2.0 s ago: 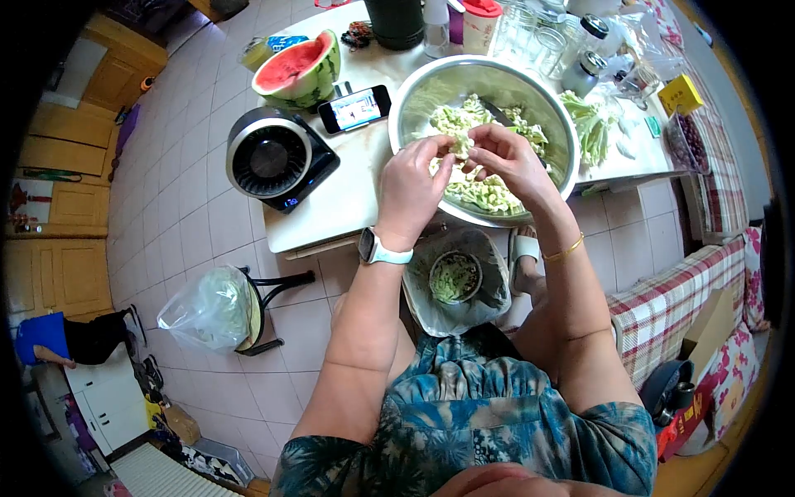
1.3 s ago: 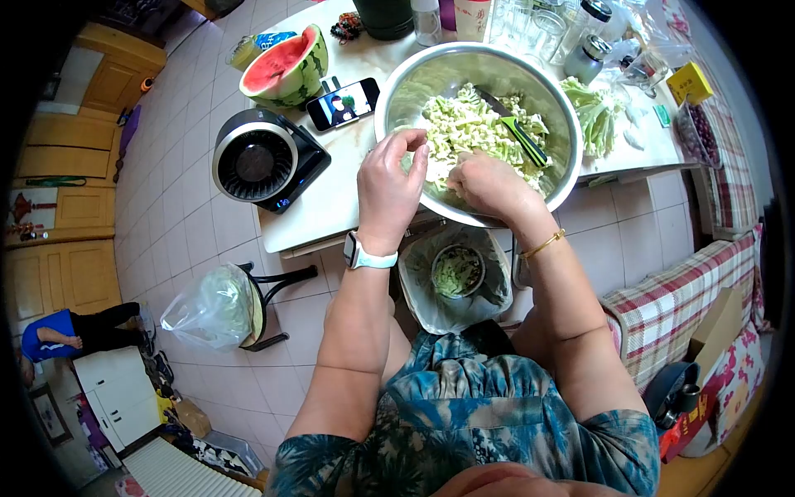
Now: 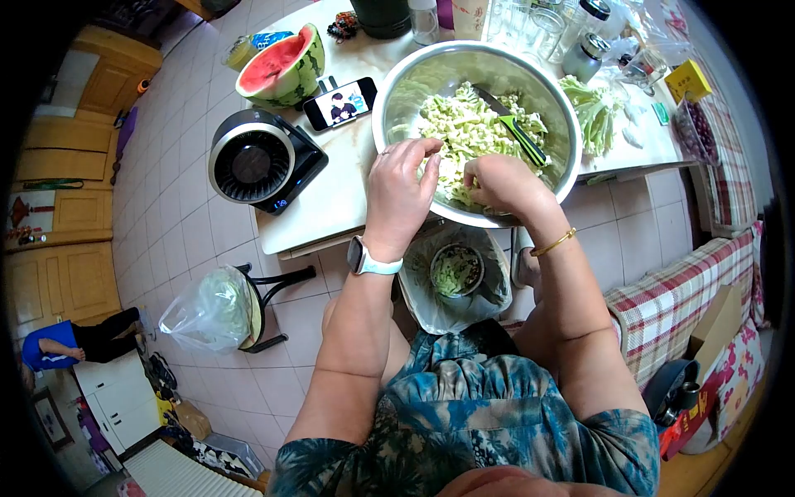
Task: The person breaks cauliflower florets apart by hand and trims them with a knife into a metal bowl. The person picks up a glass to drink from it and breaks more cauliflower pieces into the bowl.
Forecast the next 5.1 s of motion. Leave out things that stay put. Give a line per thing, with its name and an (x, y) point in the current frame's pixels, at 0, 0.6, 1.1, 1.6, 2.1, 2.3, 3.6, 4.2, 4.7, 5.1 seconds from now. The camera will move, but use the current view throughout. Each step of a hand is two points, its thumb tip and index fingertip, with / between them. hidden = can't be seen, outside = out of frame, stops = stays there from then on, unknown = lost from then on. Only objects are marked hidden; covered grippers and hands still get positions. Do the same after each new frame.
left hand: (439, 157)/(436, 146) (444, 147)/(435, 128) (459, 147)/(447, 122) (460, 153)/(452, 145) (456, 145)/(451, 145) (457, 144)/(452, 143) (464, 157)/(452, 130) (402, 145)/(398, 133) (403, 144)/(399, 134) (410, 147)/(404, 137)
right hand: (476, 191)/(472, 183) (472, 130)/(465, 125) (472, 144)/(466, 140) (472, 151)/(476, 142) (467, 149)/(476, 151) (465, 149)/(476, 149) (471, 154)/(473, 146) (516, 146)/(513, 133) (466, 178)/(459, 177) (434, 182)/(434, 176)

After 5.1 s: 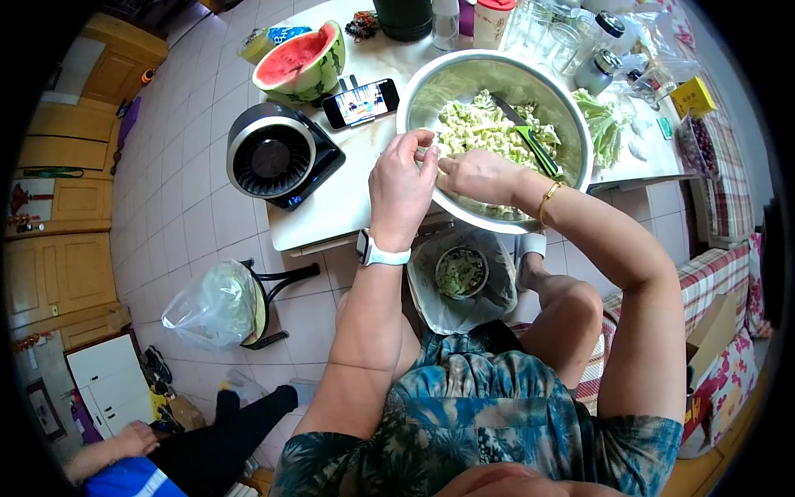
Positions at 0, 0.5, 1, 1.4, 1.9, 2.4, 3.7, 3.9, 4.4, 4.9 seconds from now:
cauliflower floret: hidden hidden hidden hidden (464, 151) (493, 154) hidden hidden hidden hidden
left hand: (435, 151)/(429, 141) (430, 145)/(424, 136) (431, 146)/(425, 137) (434, 146)/(426, 138) (461, 161)/(457, 153) (496, 154)/(492, 156) (451, 142)/(446, 134) (444, 141)/(444, 136) (429, 145)/(431, 140) (432, 151)/(430, 145)
right hand: (452, 186)/(452, 180) (461, 185)/(450, 177) (477, 172)/(471, 170) (429, 147)/(430, 141) (478, 163)/(477, 157) (505, 142)/(516, 142) (507, 163)/(502, 160) (472, 194)/(464, 184) (487, 160)/(482, 155) (479, 195)/(472, 190)

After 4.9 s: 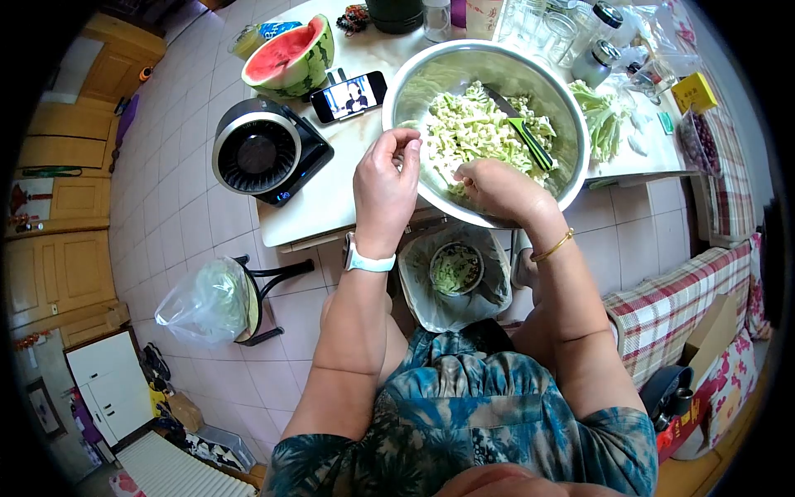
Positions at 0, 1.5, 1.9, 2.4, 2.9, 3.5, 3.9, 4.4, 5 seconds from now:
cauliflower floret: (458, 186) (463, 153) (468, 147) hidden hidden hidden hidden hidden hidden
left hand: (417, 143)/(415, 138) (460, 165)/(461, 151) (472, 150)/(462, 151) (476, 144)/(466, 142) (468, 169)/(463, 158) (449, 166)/(444, 154) (448, 164)/(440, 155) (448, 166)/(441, 156) (421, 156)/(417, 141)
right hand: (469, 189)/(463, 184) (478, 155)/(477, 151) (478, 154)/(485, 152) (541, 142)/(536, 134) (538, 131)/(533, 138) (505, 162)/(506, 151) (521, 159)/(529, 158) (491, 150)/(485, 138) (507, 164)/(513, 167)

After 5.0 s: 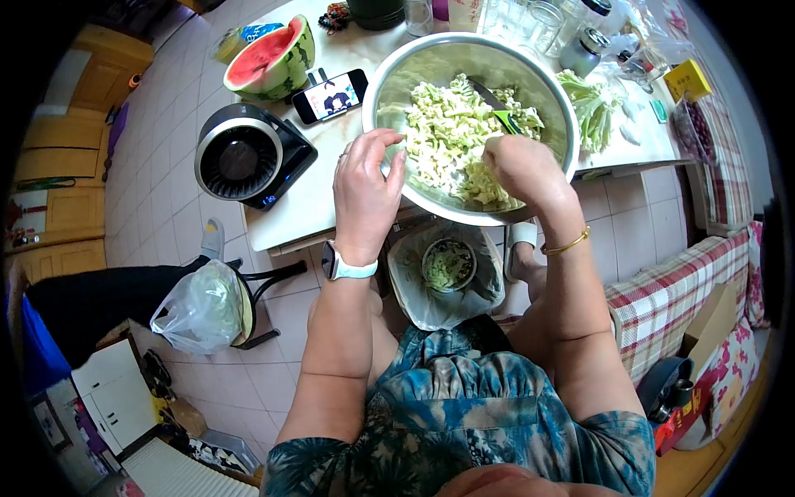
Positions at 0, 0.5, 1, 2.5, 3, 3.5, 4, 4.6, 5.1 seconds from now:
green and black handled knife: (501, 113) (501, 113) (499, 111) (519, 185) (572, 132) (575, 127) (520, 117) (546, 88) (577, 90)
left hand: (401, 154)/(397, 140) (402, 157)/(397, 142) (396, 159)/(370, 125) unknown
right hand: (493, 158)/(499, 162) (453, 171)/(451, 171) (519, 138)/(526, 130) (542, 184)/(520, 165) (577, 144)/(575, 136) (585, 140)/(584, 135) (539, 128)/(532, 126) (565, 110)/(558, 98) unknown

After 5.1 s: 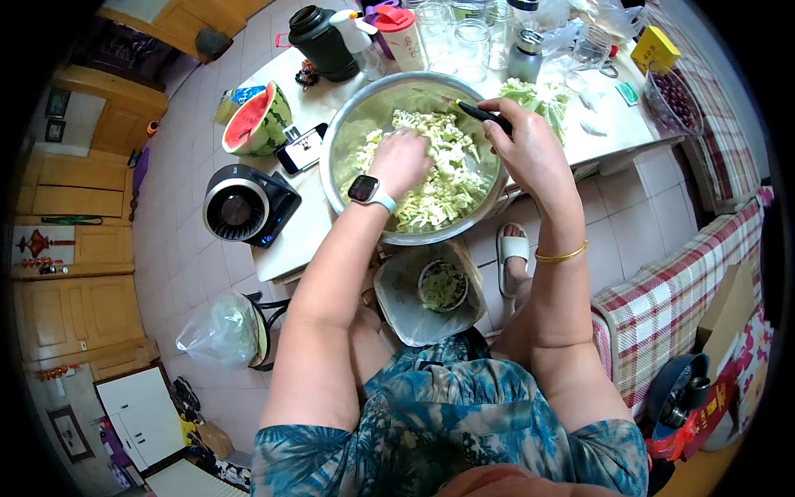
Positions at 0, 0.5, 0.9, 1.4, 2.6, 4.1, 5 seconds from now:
green and black handled knife: (463, 105) (477, 96) (472, 94) (466, 93) (434, 171) stops
left hand: (427, 152)/(420, 141) (392, 162)/(368, 146) (420, 164)/(410, 146) (426, 137)/(434, 132) (391, 174)/(380, 165) (381, 178)/(378, 179) (373, 175)/(383, 172)

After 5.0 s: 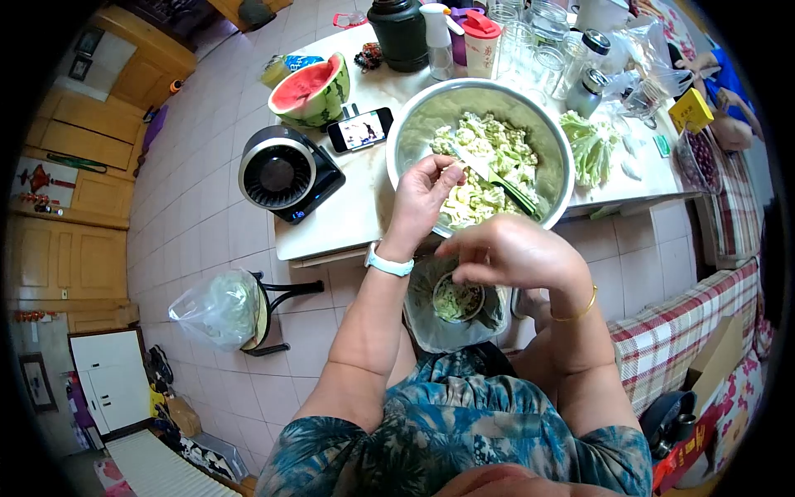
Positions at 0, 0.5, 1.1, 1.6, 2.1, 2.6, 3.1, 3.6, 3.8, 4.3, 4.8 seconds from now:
glass of yellow drink: (276, 72) (276, 72) (276, 72) (276, 72) (276, 72) (276, 72) (276, 72) (276, 72) (276, 72) (274, 75) (196, 91)
cauliflower floret: (457, 168) (474, 175) hidden hidden hidden hidden hidden hidden hidden hidden hidden
left hand: (459, 167)/(465, 168) (469, 172)/(474, 178) (489, 187)/(482, 181) (495, 197)/(487, 172) (487, 201)/(478, 186) (471, 202)/(485, 152) (245, 199)/(243, 163) (259, 88)/(227, 80) (283, 71)/(253, 60) (283, 75)/(255, 59) (204, 83)/(170, 59)
right hand: (470, 277)/(457, 262) (478, 184)/(488, 182) (522, 157)/(522, 159) (479, 295)/(485, 282) (461, 284)/(459, 263) (432, 249)/(421, 200) (478, 155)/(480, 114) (418, 162)/(408, 120) (420, 151)/(408, 110) (426, 158)/(411, 117) (408, 192)/(382, 142)

